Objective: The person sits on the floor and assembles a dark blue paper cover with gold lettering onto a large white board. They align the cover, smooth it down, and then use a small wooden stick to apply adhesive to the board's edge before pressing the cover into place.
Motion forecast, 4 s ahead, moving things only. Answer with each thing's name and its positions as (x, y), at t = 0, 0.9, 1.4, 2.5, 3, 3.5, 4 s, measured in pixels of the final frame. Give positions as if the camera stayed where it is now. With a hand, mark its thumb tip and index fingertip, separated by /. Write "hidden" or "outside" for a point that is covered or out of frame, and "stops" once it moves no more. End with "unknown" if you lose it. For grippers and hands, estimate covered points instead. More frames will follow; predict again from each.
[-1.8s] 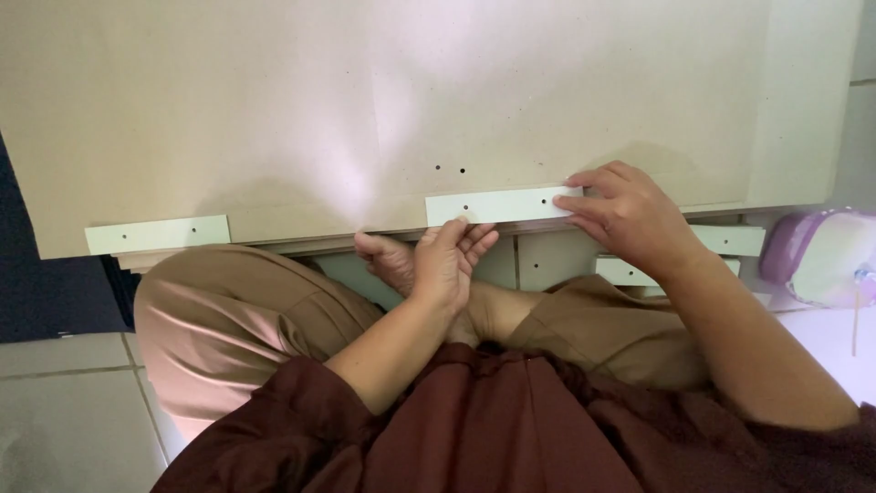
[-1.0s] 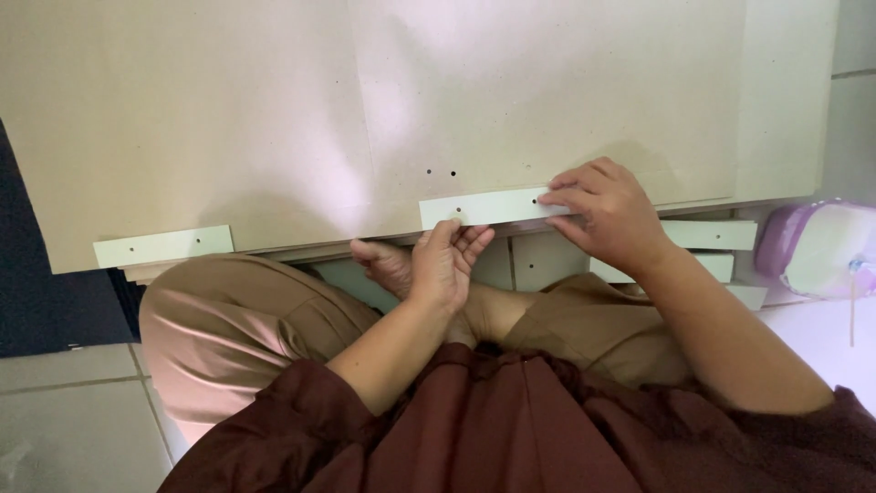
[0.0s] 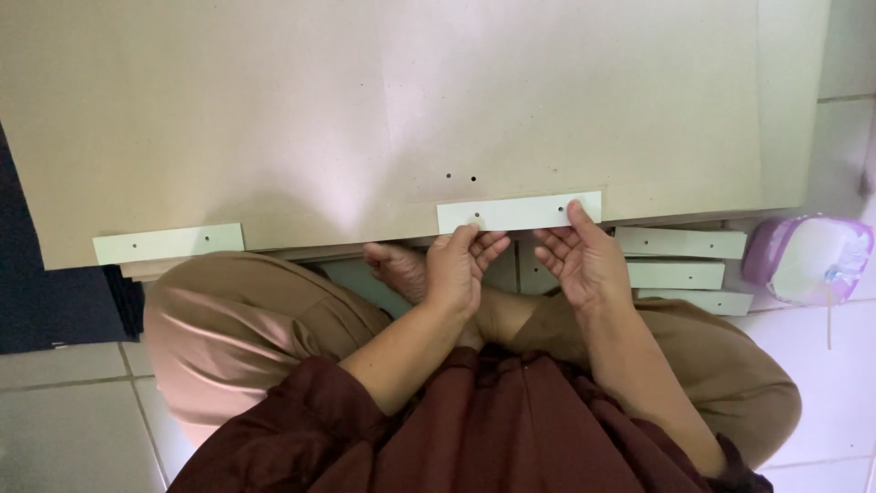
left hand: (475, 222)/(483, 226) (477, 224)/(486, 227) (481, 226)/(489, 226) (520, 217)/(514, 228) (494, 208)/(491, 230) stops
right hand: (574, 198)/(564, 220) (562, 199)/(562, 219) (567, 204)/(560, 217) (555, 205)/(556, 216) (545, 209)/(550, 222) (548, 206)/(550, 227) (543, 211)/(542, 221)

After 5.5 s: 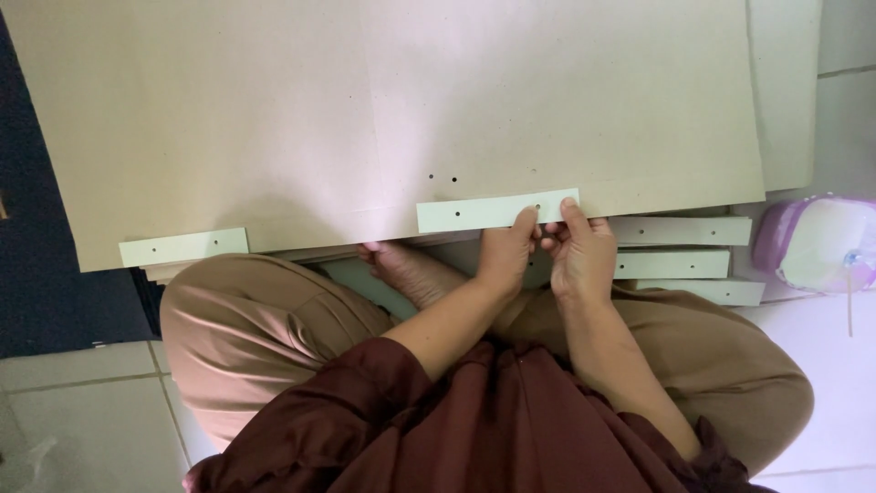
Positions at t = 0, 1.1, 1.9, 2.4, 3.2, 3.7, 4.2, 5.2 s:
left hand: (535, 210)/(539, 230) (532, 208)/(536, 225) (531, 216)/(532, 228) (529, 213)/(530, 208) (513, 209)/(518, 212) (513, 210)/(519, 221) stops
right hand: (567, 197)/(572, 206) (564, 196)/(568, 204) (546, 222)/(541, 210) (540, 198)/(542, 204) (540, 222)/(548, 217) (558, 233)/(563, 212) (596, 201)/(589, 202) (538, 198)/(534, 215)

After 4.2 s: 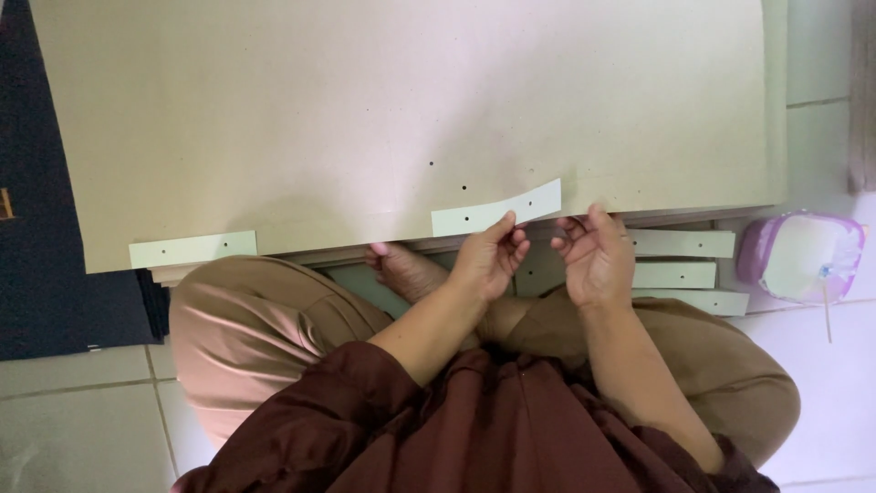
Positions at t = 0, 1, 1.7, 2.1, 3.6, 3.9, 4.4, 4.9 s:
navy POLO paper bag sheet with beige back: (411, 112) (401, 119) (415, 113) (400, 119) (360, 130) (360, 130) (358, 104) (356, 83)
left hand: (513, 213)/(520, 222) (518, 213)/(524, 226) (518, 213)/(524, 224) (514, 216)/(516, 226) (461, 225)/(465, 236) (459, 222)/(459, 230) (238, 253)/(285, 250) (146, 252)/(199, 238)
right hand: (595, 207)/(588, 209) (539, 206)/(535, 222) (568, 204)/(581, 185) (550, 210)/(557, 200) (480, 254)/(477, 213) (500, 263)/(489, 212) (498, 257)/(497, 206) (505, 208)/(488, 183)

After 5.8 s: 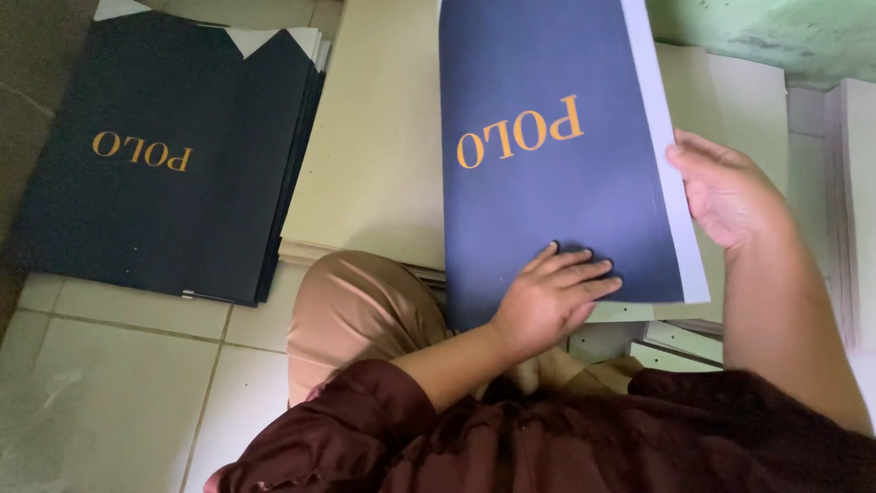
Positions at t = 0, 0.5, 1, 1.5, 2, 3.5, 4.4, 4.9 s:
navy POLO paper bag sheet with beige back: (561, 151) (558, 172) (562, 155) (560, 157) (565, 160) (563, 144) (567, 146) (573, 158)
left hand: (595, 297)/(617, 284) (498, 199)/(466, 186) (484, 154)/(478, 158) (471, 162)/(475, 173) (470, 165)/(475, 178) (467, 166)/(470, 180) (469, 164)/(473, 176) (475, 154)/(481, 161)
right hand: (668, 155)/(662, 131) (646, 227)/(660, 200) (615, 206)/(631, 182) (610, 194)/(626, 159) (475, 107)/(488, 78) (479, 53)/(485, 30) (485, 92)/(481, 79) (487, 126)/(480, 124)

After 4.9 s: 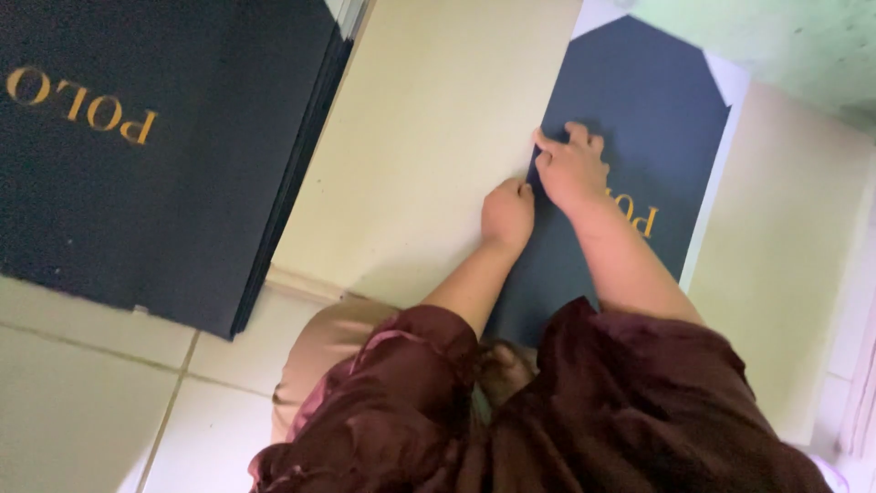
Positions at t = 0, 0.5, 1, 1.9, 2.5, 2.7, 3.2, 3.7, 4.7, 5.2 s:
navy POLO paper bag sheet with beige back: (637, 212) (632, 205) (638, 203) (640, 223) (648, 234) (647, 227) (646, 222) (693, 263) (680, 265) (637, 240)
left hand: (526, 186)/(529, 193) (541, 142)/(541, 138) (533, 153)/(555, 135) (518, 233)/(531, 188) (519, 241)/(517, 198) (536, 251)/(512, 208) (511, 221)/(486, 209) (595, 285)/(564, 241) (615, 401)/(668, 376) (585, 267)/(576, 263)
right hand: (546, 153)/(535, 145) (533, 156)/(537, 142) (533, 221)/(516, 199) (512, 291)/(499, 267) (495, 358)/(493, 336) (558, 333)/(568, 308) (552, 344)/(567, 315) (752, 428)/(707, 392) (822, 427)/(839, 404) (614, 367)/(619, 346)

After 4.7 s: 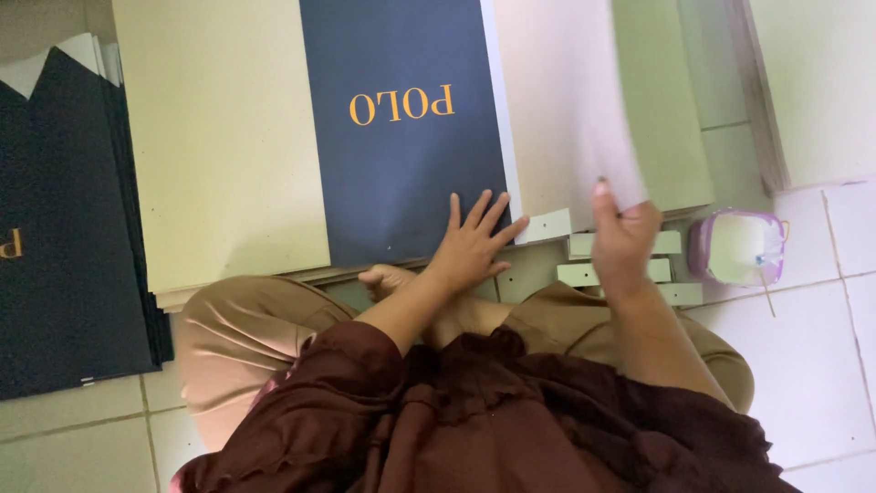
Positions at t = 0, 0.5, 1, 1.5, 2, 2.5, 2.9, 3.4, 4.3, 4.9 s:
navy POLO paper bag sheet with beige back: (445, 116) (420, 116) (429, 124) (429, 117) (434, 122) (433, 124) (430, 123) (433, 119) (430, 108) (425, 94)
left hand: (505, 268)/(528, 220) (418, 167)/(417, 168) (454, 186)/(447, 194) (454, 184)/(439, 181) (456, 181)/(441, 179) (452, 180)/(438, 179) (445, 183)/(427, 175) (443, 184)/(430, 179) (550, 174)/(549, 133) (547, 134)/(541, 94)
right hand: (600, 185)/(606, 156) (444, 237)/(431, 217) (549, 211)/(559, 175) (530, 209)/(544, 170) (578, 190)/(576, 191) (564, 203)/(563, 211) (548, 211)/(551, 212) (549, 213)/(551, 211) (542, 212)/(547, 224) (543, 212)/(549, 222)

